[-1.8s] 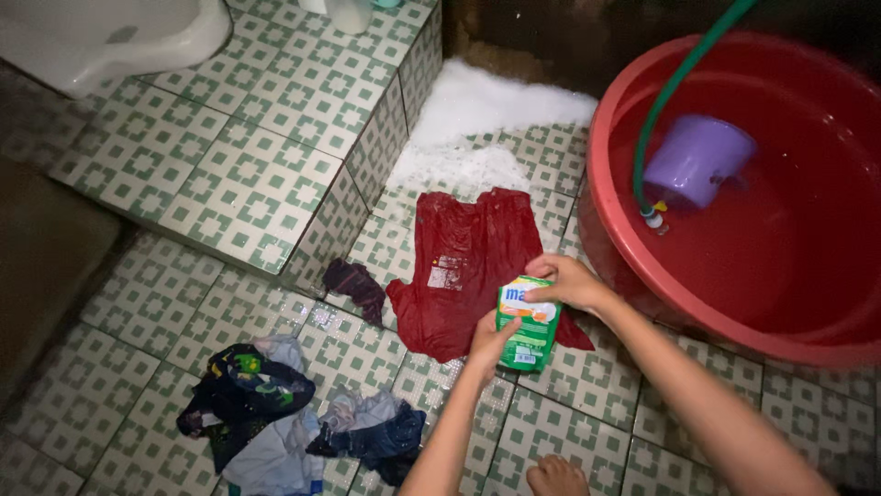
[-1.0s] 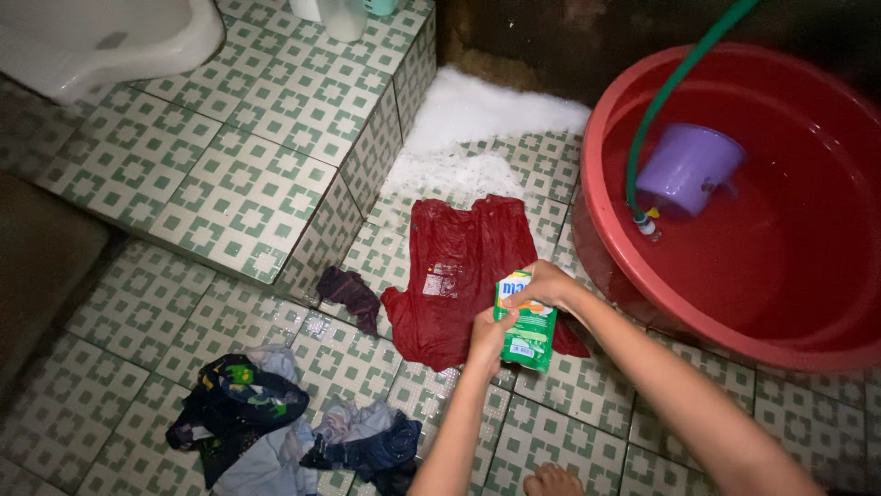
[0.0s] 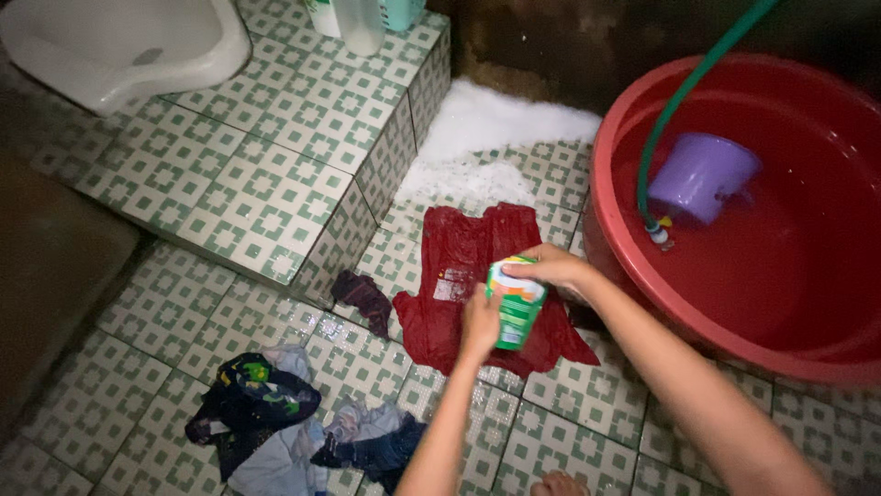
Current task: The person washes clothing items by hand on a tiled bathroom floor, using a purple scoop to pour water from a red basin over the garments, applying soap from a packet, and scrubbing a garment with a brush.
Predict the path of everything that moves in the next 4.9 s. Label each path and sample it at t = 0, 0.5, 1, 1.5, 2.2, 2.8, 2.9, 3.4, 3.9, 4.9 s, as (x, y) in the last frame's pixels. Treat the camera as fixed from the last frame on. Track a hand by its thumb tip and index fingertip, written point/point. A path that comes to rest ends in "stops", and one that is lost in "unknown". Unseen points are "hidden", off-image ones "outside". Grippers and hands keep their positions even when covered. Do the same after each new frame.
green soap packet: (515, 302) (393, 223) (372, 238) stops
purple water scoop: (702, 179) (702, 179) (702, 179) (684, 181) (704, 215) (745, 257) (733, 270) (697, 238) (651, 200) (691, 250)
left hand: (497, 286)/(495, 292) (381, 242)/(373, 240) (375, 259)/(374, 268) (477, 273)/(445, 257) (513, 309)/(491, 287) (536, 324)/(520, 304) (544, 328)/(532, 309) (559, 274)/(563, 263) (563, 233)/(568, 221) (505, 330)/(501, 312)
right hand: (510, 272)/(511, 270) (527, 304)/(531, 292) (531, 312)/(526, 294) (698, 167)/(733, 138) (715, 249)/(724, 247) (774, 264)/(813, 255) (744, 277)/(783, 273) (718, 276)/(709, 277) (666, 241)/(652, 236) (683, 247)/(669, 243)

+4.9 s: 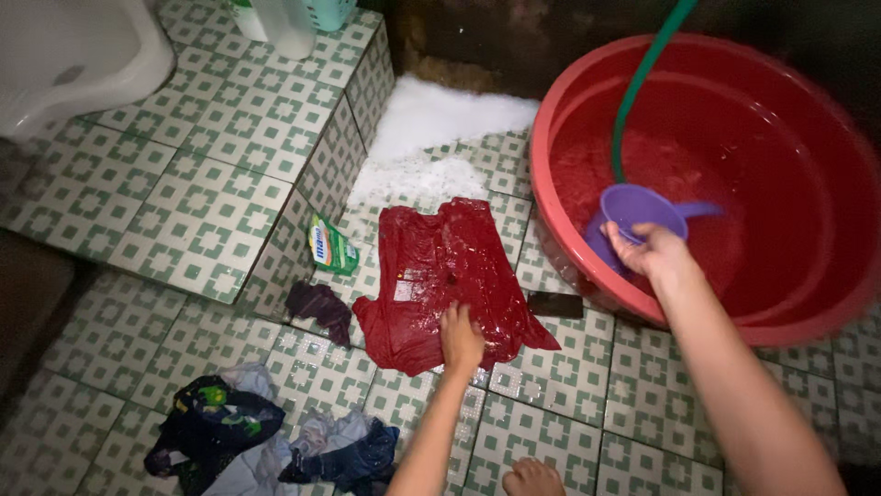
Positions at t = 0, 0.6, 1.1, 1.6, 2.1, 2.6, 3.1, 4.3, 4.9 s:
red shirt: (446, 285) (446, 285) (431, 284) (433, 287) (436, 287) (426, 282) (437, 282) (450, 281) (444, 278)
purple water scoop: (639, 225) (667, 225) stops
scrub brush: (555, 304) (540, 291) (463, 245) (425, 263) (417, 309) (462, 222) (457, 246) (403, 258) (408, 267)
left hand: (473, 324)/(467, 306) (485, 366)/(482, 335) (469, 368)/(453, 341) (456, 355)/(397, 343) (458, 364)/(407, 344) (453, 350)/(399, 328) (460, 350)/(409, 333) (431, 388)/(423, 372) (415, 386)/(415, 365)
right hand: (633, 223)/(620, 220) (554, 301)/(549, 274) (473, 268)/(457, 244) (425, 251)/(433, 258) (412, 292)/(410, 282) (441, 239)/(455, 261) (455, 232)/(463, 256) (397, 274)/(409, 274) (393, 278)/(404, 273)

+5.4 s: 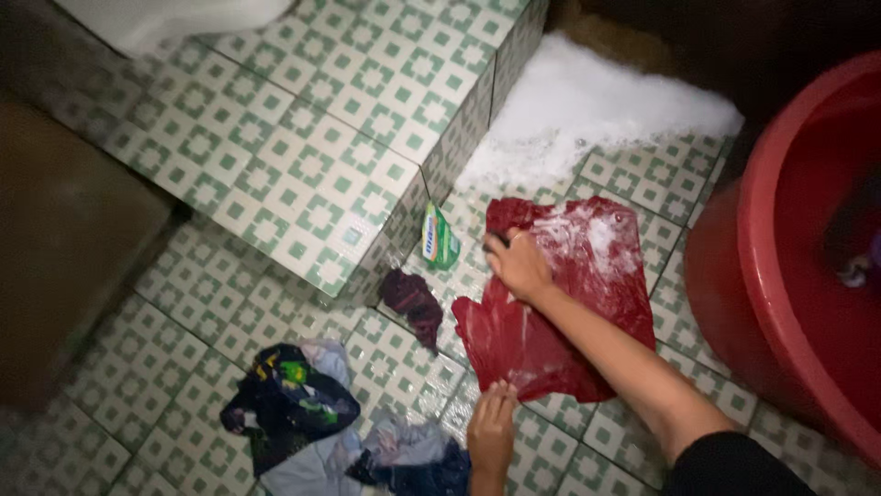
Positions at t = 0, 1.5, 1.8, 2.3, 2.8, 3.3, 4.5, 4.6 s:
red shirt: (562, 298) (560, 320) (553, 309) (554, 311) (555, 311) (554, 310) (531, 315) (526, 318)
scrub brush: (500, 244) (498, 294) (555, 258) (595, 283) (595, 284) (594, 286) (570, 369) (583, 331)
left hand: (507, 414)/(508, 393) (516, 419)/(512, 403) (513, 420)/(507, 403) (513, 411)/(506, 398) (514, 410)/(508, 396) (499, 406)/(497, 390) (535, 387)/(521, 394) (531, 388)/(518, 396)
right hand: (485, 261)/(496, 261) (497, 229)/(507, 233) (552, 252)/(556, 263) (579, 293)/(585, 270) (578, 294)/(584, 272) (583, 296)/(586, 273) (559, 382)/(554, 359) (568, 345)/(566, 322)

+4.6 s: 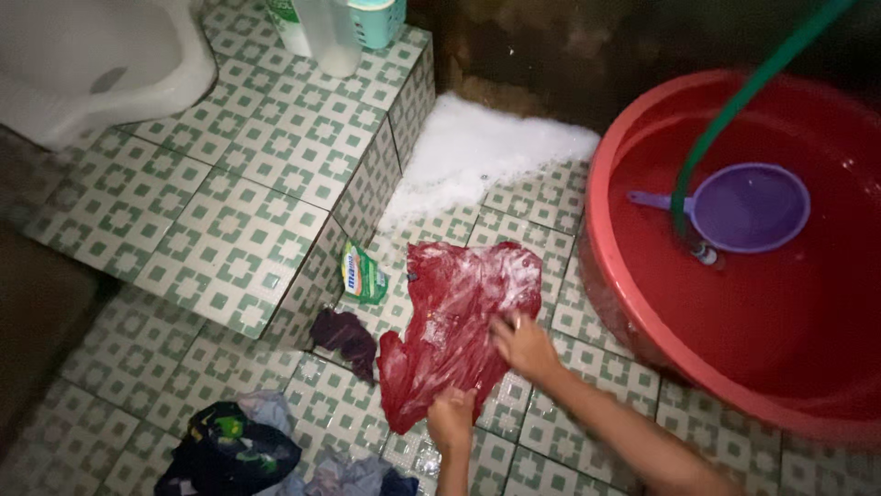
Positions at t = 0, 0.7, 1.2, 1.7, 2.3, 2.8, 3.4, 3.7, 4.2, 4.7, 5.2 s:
red shirt: (461, 324) (476, 328) (466, 317) (469, 311) (474, 320) (475, 313) (479, 322) (448, 293) (466, 326) (469, 327) (474, 329)
scrub brush: (508, 325) (465, 360) (465, 290) (534, 232) (434, 265) (419, 236) (496, 228) (540, 191) (530, 289) (531, 250) (503, 289)
left hand: (473, 390)/(463, 399) (489, 406)/(425, 370) (483, 386)/(410, 354) (486, 384)/(410, 352) (491, 393)/(417, 361) (484, 388)/(416, 355) (458, 377)/(448, 364) (470, 409)/(475, 379) (520, 418)/(474, 393) (513, 416)/(449, 392) (508, 420)/(465, 396)
right hand: (496, 341)/(493, 320) (478, 315)/(483, 311) (459, 300)/(461, 290) (515, 236)/(523, 245) (432, 269)/(435, 266) (406, 254)/(417, 226) (483, 216)/(480, 215) (523, 187)/(519, 176) (523, 293)/(529, 291) (508, 267)/(516, 270) (481, 306)/(484, 288)

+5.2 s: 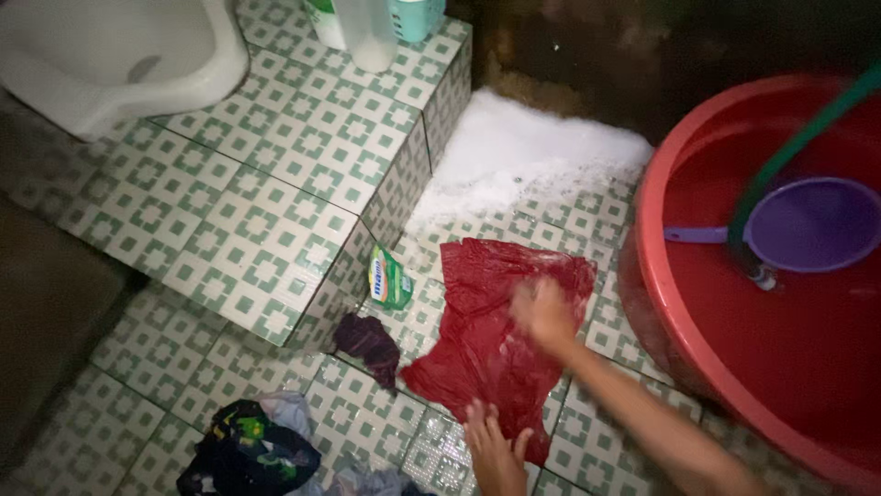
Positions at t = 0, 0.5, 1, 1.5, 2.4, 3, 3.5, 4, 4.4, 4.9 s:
red shirt: (498, 335) (518, 342) (527, 334) (525, 334) (527, 325) (517, 323) (508, 338) (511, 339) (525, 338) (513, 345)
scrub brush: (531, 298) (502, 353) (473, 391) (474, 335) (472, 264) (553, 250) (533, 347) (477, 380) (458, 347) (583, 334)
left hand: (529, 430)/(486, 402) (507, 431)/(483, 422) (504, 427)/(496, 422) (498, 433)/(488, 420) (502, 416)/(495, 410) (496, 412)/(485, 404) (480, 421)/(467, 407) (486, 435)/(459, 390) (489, 437)/(468, 392) (547, 398)/(485, 351)
right hand: (508, 313)/(511, 295) (503, 350)/(505, 352) (477, 332)/(494, 334) (478, 285)/(491, 293) (463, 264)/(470, 258) (531, 267)/(548, 266) (540, 303)/(551, 311) (500, 308)/(511, 313) (484, 259)/(494, 277) (558, 341)/(563, 320)

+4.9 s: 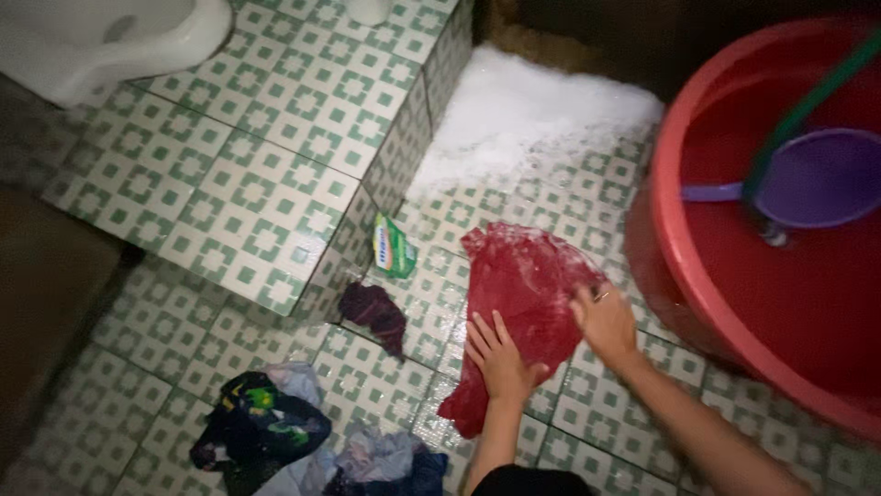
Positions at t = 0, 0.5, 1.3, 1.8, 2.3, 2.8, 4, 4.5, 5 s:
red shirt: (520, 310) (540, 314) (571, 315) (562, 294) (559, 257) (554, 308) (543, 301) (479, 317) (421, 321)
scrub brush: (592, 298) (673, 368) (664, 348) stops
left hand: (555, 362)/(492, 317) (534, 338)/(531, 330) (493, 311)/(547, 307) (583, 314)/(587, 302) (562, 327)/(572, 309) (523, 272)/(555, 280) (607, 327)/(605, 318) (463, 384)/(473, 370) (294, 397)/(290, 393)
right hand: (565, 306)/(571, 285) (615, 339)/(624, 326) (596, 281)/(570, 253) (557, 244)/(547, 251) (547, 231)/(551, 232) (542, 335)/(530, 285) (494, 276)/(525, 295) (461, 280)/(468, 293) (440, 319)/(450, 294)

